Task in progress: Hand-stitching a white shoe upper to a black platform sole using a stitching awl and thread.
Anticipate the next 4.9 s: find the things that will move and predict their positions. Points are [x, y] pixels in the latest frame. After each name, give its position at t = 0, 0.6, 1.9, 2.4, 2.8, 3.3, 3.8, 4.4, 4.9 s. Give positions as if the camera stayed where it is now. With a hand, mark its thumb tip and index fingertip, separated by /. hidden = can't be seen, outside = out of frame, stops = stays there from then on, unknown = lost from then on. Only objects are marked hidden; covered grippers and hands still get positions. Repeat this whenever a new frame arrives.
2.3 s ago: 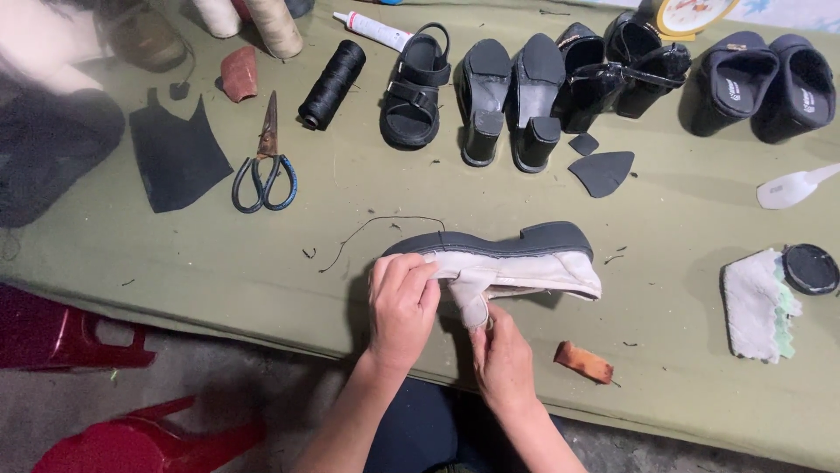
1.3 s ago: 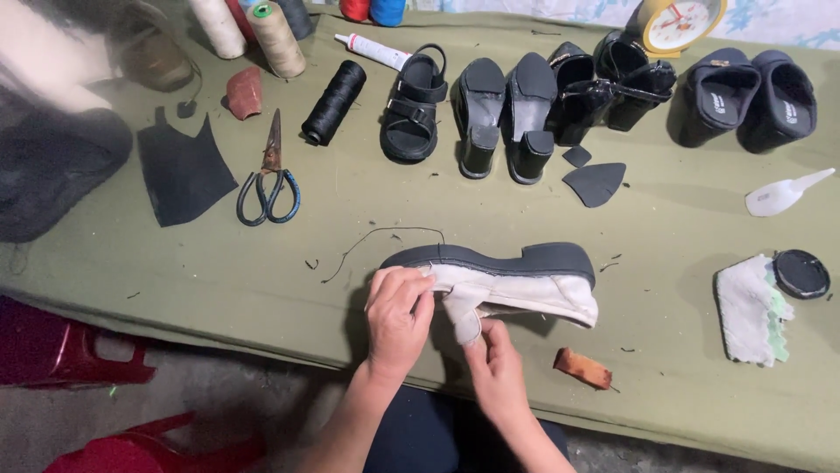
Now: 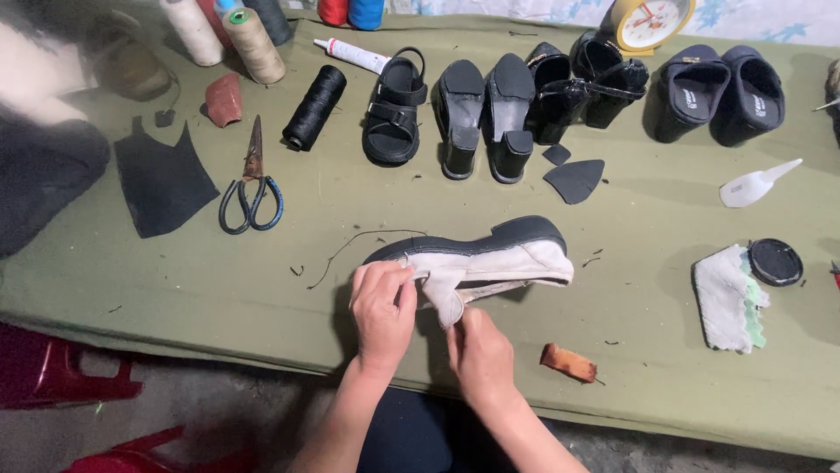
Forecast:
white shoe with black platform sole: [467, 261] [467, 265] [465, 265] [465, 261] [460, 260] [458, 261] [461, 263] [460, 262] [474, 294]
left hand: [401, 276]/[412, 275] [405, 274]/[416, 272] [406, 275]/[417, 274] [403, 274]/[416, 274] [402, 272]/[414, 270] [400, 270]/[411, 269] [402, 272]/[413, 271] [403, 274]/[413, 274] [423, 306]/[427, 296]

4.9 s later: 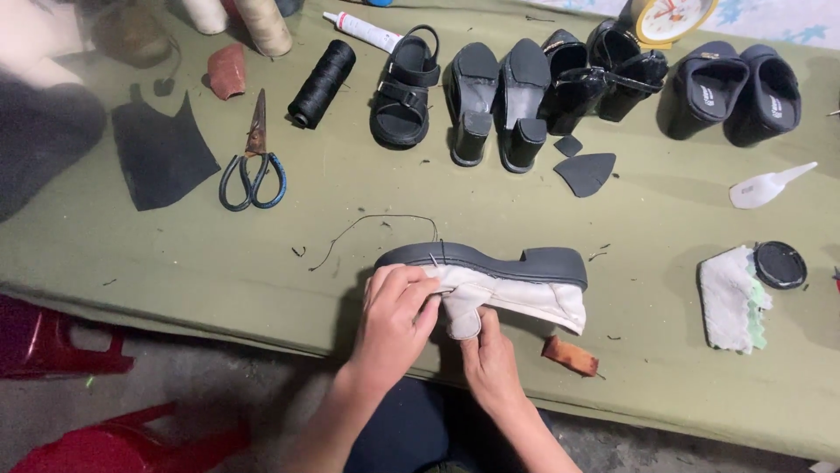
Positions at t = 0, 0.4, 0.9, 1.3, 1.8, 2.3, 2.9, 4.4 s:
strand of black thread: [364, 218] [433, 232] [440, 241] [442, 242] [426, 231] [425, 244] [424, 248] [428, 251]
left hand: [432, 292]/[437, 282] [425, 231]/[448, 226] [434, 235]/[450, 237] [433, 238]/[438, 244] [417, 220]/[422, 228] [415, 238]/[420, 246] [408, 241]/[423, 248] [411, 234]/[418, 249]

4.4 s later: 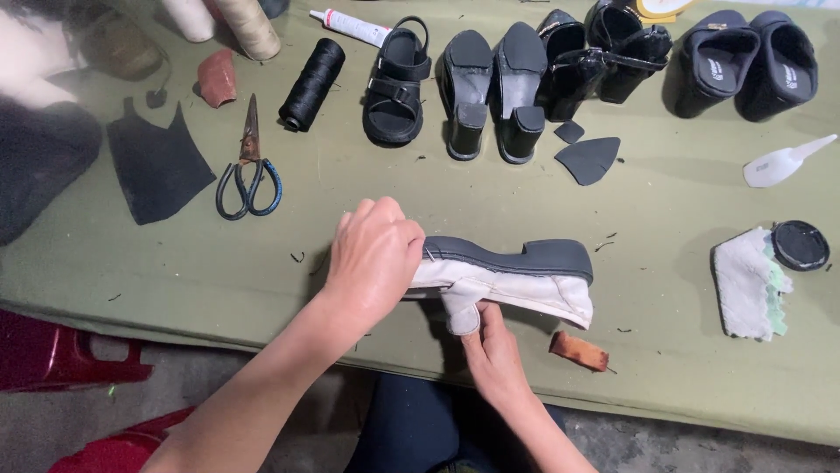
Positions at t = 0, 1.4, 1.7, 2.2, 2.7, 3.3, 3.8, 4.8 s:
strand of black thread: [425, 250] [427, 248] [429, 249] [425, 247] [424, 247] [333, 250] [337, 247] hidden
left hand: [405, 234]/[413, 249] [412, 243]/[426, 244] [413, 245]/[429, 249] [408, 238]/[419, 248] [396, 243]/[415, 255] [404, 255]/[421, 262] [402, 250]/[412, 263] [427, 236]/[436, 247]

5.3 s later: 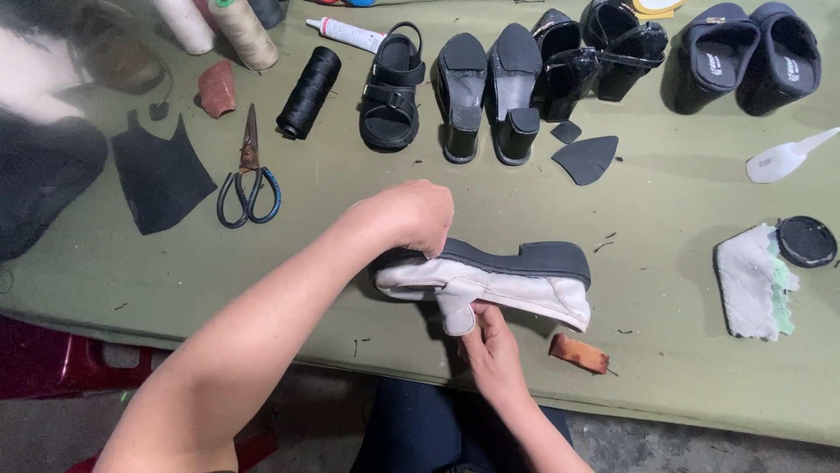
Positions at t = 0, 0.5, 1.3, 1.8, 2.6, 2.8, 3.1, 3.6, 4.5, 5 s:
strand of black thread: hidden hidden [420, 252] [417, 254] [331, 253] stops
left hand: [422, 242]/[424, 249] [426, 237]/[426, 242] [391, 241]/[406, 256] [386, 254]/[404, 274] [402, 265]/[415, 272] [405, 269]/[420, 263] [428, 285]/[420, 254] [467, 317]/[427, 249] [462, 309]/[428, 255] [459, 307]/[429, 255]
right hand: [461, 318]/[459, 312] [459, 323]/[463, 309] [462, 319]/[462, 307] [461, 314]/[458, 307] [473, 308]/[467, 331] [470, 307]/[469, 326] [470, 308]/[459, 306] [473, 314]/[461, 301] [460, 326]/[468, 307] [462, 326]/[455, 318]

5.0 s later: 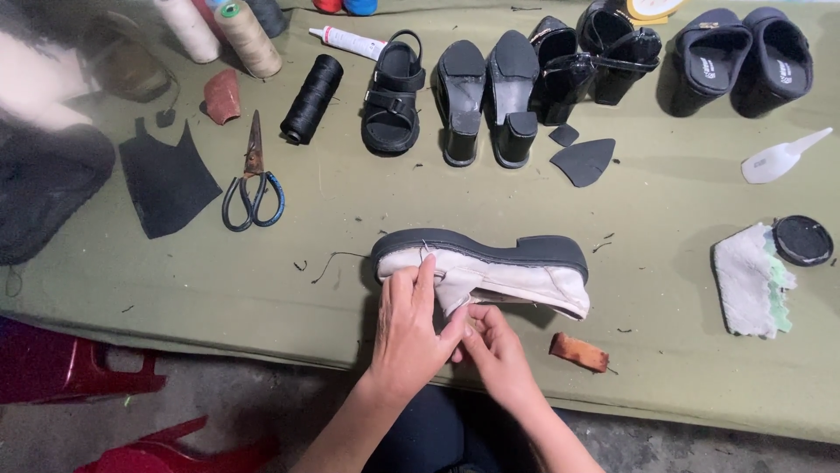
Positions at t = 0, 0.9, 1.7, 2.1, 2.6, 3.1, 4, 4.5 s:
wooden-handled stitching awl: hidden [468, 332] [467, 337] [468, 343] [467, 337] [479, 323] [494, 317] [506, 327]
left hand: [460, 307]/[431, 257] [460, 305]/[430, 256] [464, 312]/[430, 258] [464, 309]/[431, 254] [448, 305]/[429, 265] [436, 297]/[428, 271] [419, 280]/[403, 246] [419, 277]/[404, 245]
right hand: [463, 327]/[456, 319] [461, 342]/[466, 320] [463, 346]/[459, 327] [461, 356]/[470, 333] [463, 353]/[467, 333] [494, 338]/[480, 326] [515, 336]/[504, 328] [528, 348]/[516, 340]

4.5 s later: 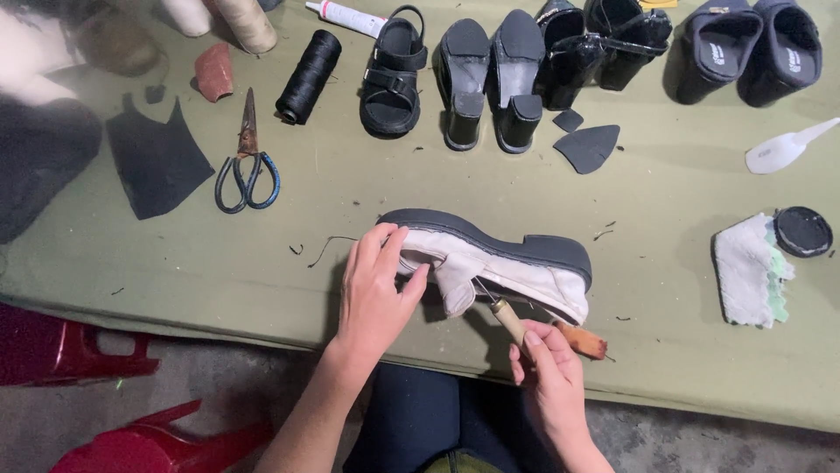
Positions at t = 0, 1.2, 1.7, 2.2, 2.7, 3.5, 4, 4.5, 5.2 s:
white shoe with black platform sole: [484, 260] [475, 300] [480, 275] [478, 240] stops
wooden-handled stitching awl: [507, 315] [532, 379] [514, 326] [482, 267] [586, 249] [610, 278] [602, 278] [557, 230] [536, 216]
left hand: [420, 263]/[405, 231] [405, 307]/[397, 283] [410, 270]/[405, 247] [416, 220]/[414, 205] [411, 236]/[405, 212] [522, 250]/[523, 222] [526, 239]/[531, 231] [470, 244]/[449, 211] [452, 237]/[438, 208]
right hand: [529, 336]/[517, 328] [562, 400]/[547, 397] [518, 352]/[512, 367] [497, 284]/[479, 298] [598, 265]/[568, 269] [618, 299]/[589, 311] [610, 299]/[581, 307] [565, 242]/[551, 261] [546, 236]/[561, 240]

